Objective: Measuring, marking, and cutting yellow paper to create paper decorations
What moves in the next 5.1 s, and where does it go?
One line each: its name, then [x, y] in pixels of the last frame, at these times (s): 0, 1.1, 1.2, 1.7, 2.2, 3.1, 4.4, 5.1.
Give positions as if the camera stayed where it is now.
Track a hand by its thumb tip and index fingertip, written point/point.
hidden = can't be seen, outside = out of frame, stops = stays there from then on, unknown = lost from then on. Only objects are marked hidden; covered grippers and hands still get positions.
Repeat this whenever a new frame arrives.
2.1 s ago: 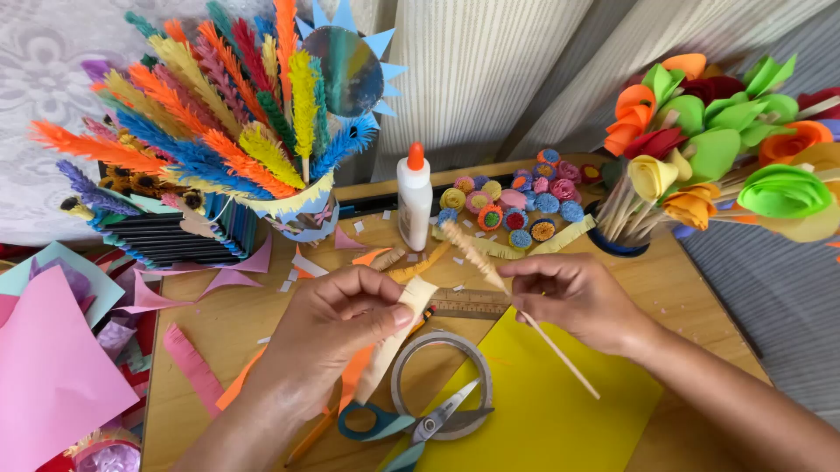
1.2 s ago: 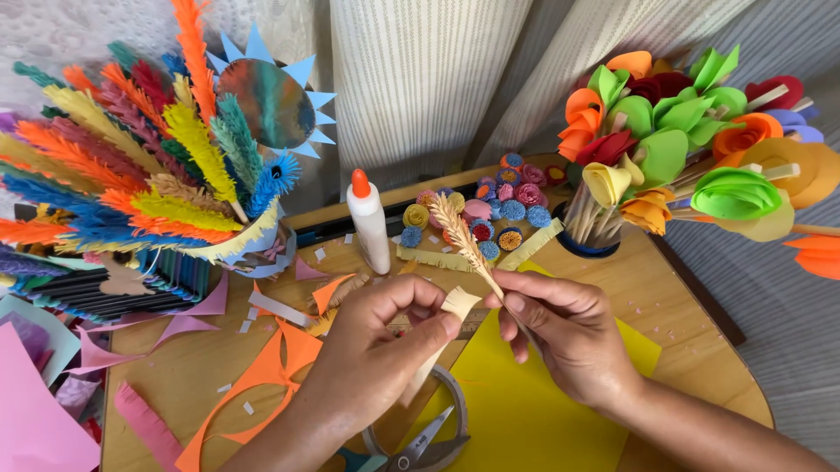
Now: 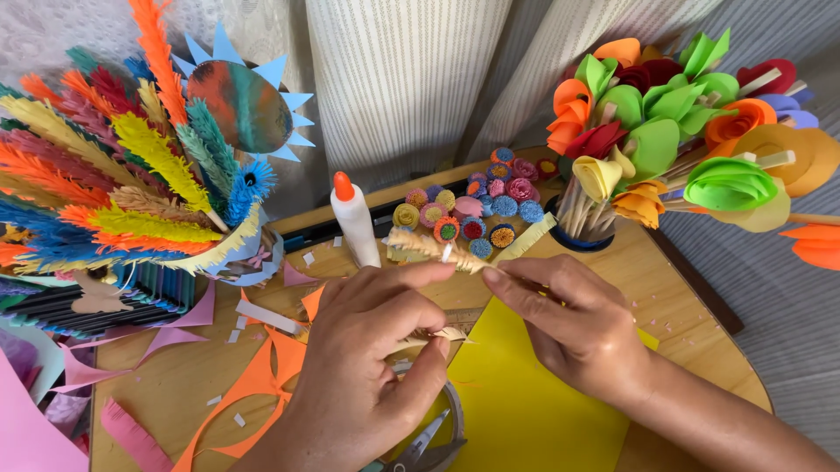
wooden skewer with beige paper fringe: [475, 265] [492, 283] [489, 284] [481, 280] [471, 300] [469, 305] stops
cream fringed paper strip: [436, 337] [464, 341] [463, 336] [441, 338] [459, 326] stops
left hand: [437, 341]/[438, 343] [480, 346]/[469, 349] [474, 343]/[461, 350] [463, 337]/[456, 338] [467, 331]/[460, 341] [468, 331]/[456, 346] [469, 334]/[461, 344] [468, 332]/[457, 350]
right hand: [530, 290]/[491, 279] [484, 349]/[481, 341] [488, 342]/[471, 339] [500, 325]/[492, 285] [504, 337]/[488, 307] [507, 341]/[493, 335] [500, 345]/[515, 328] [498, 348]/[492, 338]

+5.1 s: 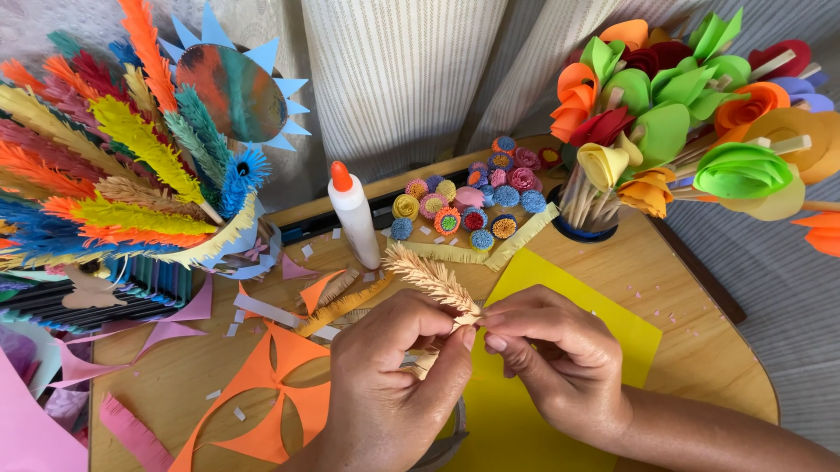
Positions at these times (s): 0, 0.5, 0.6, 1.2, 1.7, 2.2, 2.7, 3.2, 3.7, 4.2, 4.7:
cream fringed paper strip: [459, 324] [458, 323] [458, 323] [424, 348] [420, 345] [422, 344] [422, 341] [452, 316] [422, 343] stops
left hand: [466, 325]/[455, 344] [466, 326]/[452, 345] [466, 323]/[454, 342] [470, 319]/[455, 334] [470, 318]/[452, 327] [469, 318]/[458, 328] [463, 316]/[450, 331] [467, 320]/[451, 328] [467, 318]/[459, 326] [468, 317]/[468, 330] [471, 318]/[469, 335]
right hand: [497, 341]/[491, 330] [494, 341]/[486, 325] [496, 341]/[485, 323] [502, 340]/[484, 315] [496, 335]/[479, 306] stops

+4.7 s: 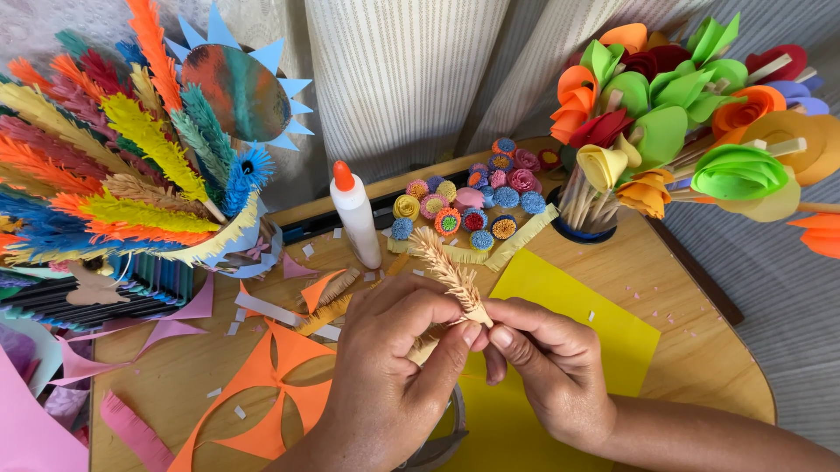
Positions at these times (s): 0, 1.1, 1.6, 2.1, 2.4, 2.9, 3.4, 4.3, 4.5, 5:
wooden skewer with beige paper fringe: [471, 303] [466, 317] [470, 288] [469, 295] [471, 285] [469, 288] [470, 295] [468, 296] [467, 296] [423, 274]
cream fringed paper strip: [425, 345] [420, 347] [454, 315] [454, 319] [468, 313] [464, 309] [458, 313] [457, 317] [458, 317] [407, 297]
left hand: [473, 319]/[471, 336] [473, 326]/[466, 342] [470, 320]/[457, 322] [470, 320]/[468, 325] [468, 313]/[473, 311] [471, 316]/[458, 311] [470, 316]/[461, 322] [476, 318]/[462, 330] [478, 319]/[465, 327] [435, 298]/[421, 308]
right hand: [500, 339]/[482, 305] [490, 350]/[465, 313] [492, 329]/[493, 307] [492, 328]/[490, 314] [493, 321]/[489, 307] [491, 320]/[488, 306] [489, 334]/[490, 315] [497, 333]/[486, 310] [497, 333]/[484, 313] [446, 326]/[448, 292]

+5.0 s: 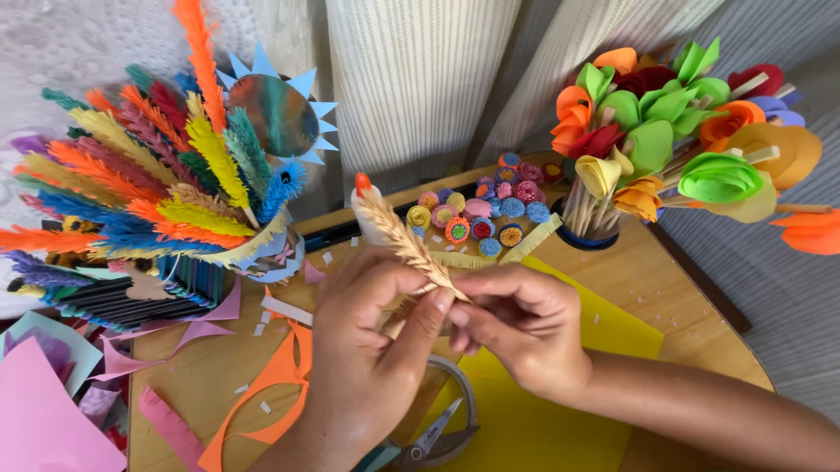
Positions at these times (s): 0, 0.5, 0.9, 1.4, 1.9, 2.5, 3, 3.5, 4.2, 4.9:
wooden skewer with beige paper fringe: [436, 273] [391, 243] [394, 244] [396, 247] [396, 238] [395, 235] [393, 234] [398, 235] [393, 238] [403, 232]
cream fringed paper strip: [423, 290] [378, 261] [365, 277] [377, 269] [366, 263] [361, 273] [361, 273] [366, 274] [364, 275] [382, 259]
left hand: [448, 289]/[436, 300] [398, 263]/[394, 280] [405, 266]/[399, 279] [404, 265]/[395, 279] [396, 256]/[389, 273] [396, 257]/[383, 276] [399, 259]/[389, 279] [401, 263]/[393, 276] [398, 260]/[384, 276] [408, 263]/[399, 257]
right hand: [457, 320]/[458, 289] [413, 282]/[407, 260] [422, 288]/[413, 262] [428, 290]/[417, 267] [423, 283]/[413, 249] [427, 281]/[418, 255] [428, 284]/[416, 257] [428, 278]/[420, 255] [424, 281]/[410, 257] [423, 280]/[415, 249]

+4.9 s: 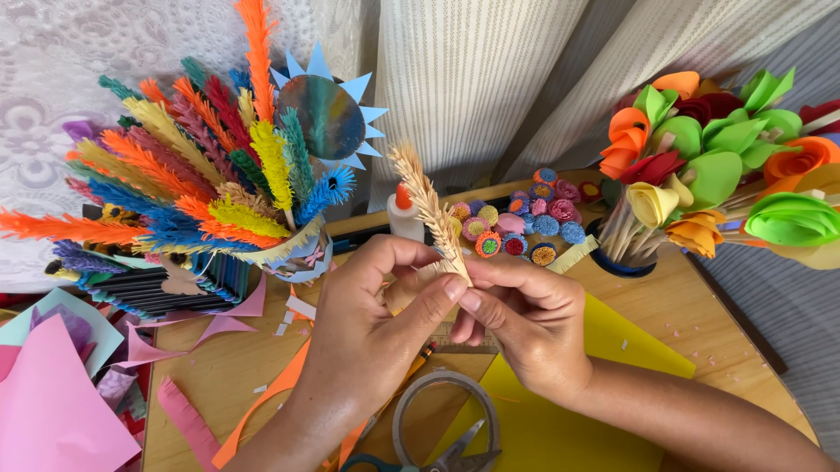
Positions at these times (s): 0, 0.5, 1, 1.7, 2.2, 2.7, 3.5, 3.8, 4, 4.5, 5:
cream fringed paper strip: [428, 274] [435, 281] [431, 301] [435, 274] [431, 278] stops
left hand: [457, 282]/[444, 273] [456, 286]/[448, 291] [464, 285]/[442, 256] [453, 281]/[445, 286] [450, 280]/[441, 286] [451, 280]/[441, 283] [456, 285]/[448, 290] [459, 286]/[452, 288] [456, 286]/[450, 289] [451, 282]/[442, 288] [454, 285]/[444, 292]
right hand: [466, 299]/[461, 266] [466, 300]/[465, 263] [467, 295]/[466, 260] [472, 295]/[467, 257] [471, 295]/[462, 255] [460, 299]/[463, 261] [464, 299]/[477, 280] [464, 301]/[475, 279] stops

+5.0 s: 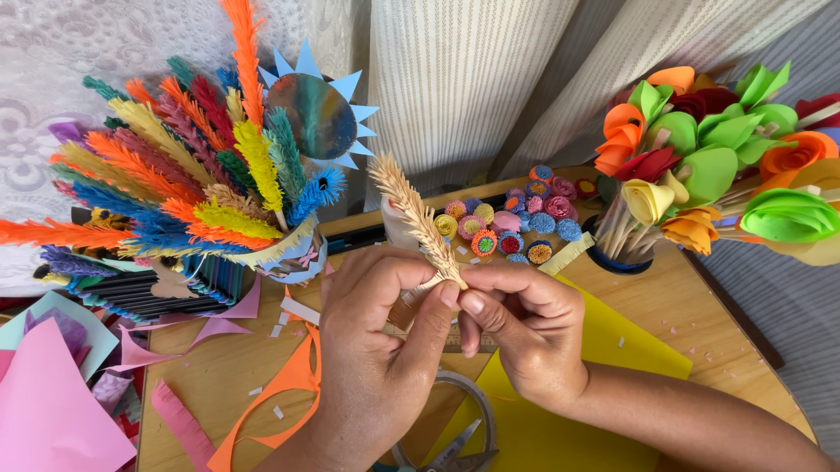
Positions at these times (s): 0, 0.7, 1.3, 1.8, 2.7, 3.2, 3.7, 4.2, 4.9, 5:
right hand: [471, 305]/[467, 276] [472, 306]/[464, 279] [461, 304]/[458, 270] [466, 297]/[459, 263] [474, 311]/[465, 274] [471, 311]/[458, 274] [466, 320]/[467, 293] [469, 313]/[460, 281] stops

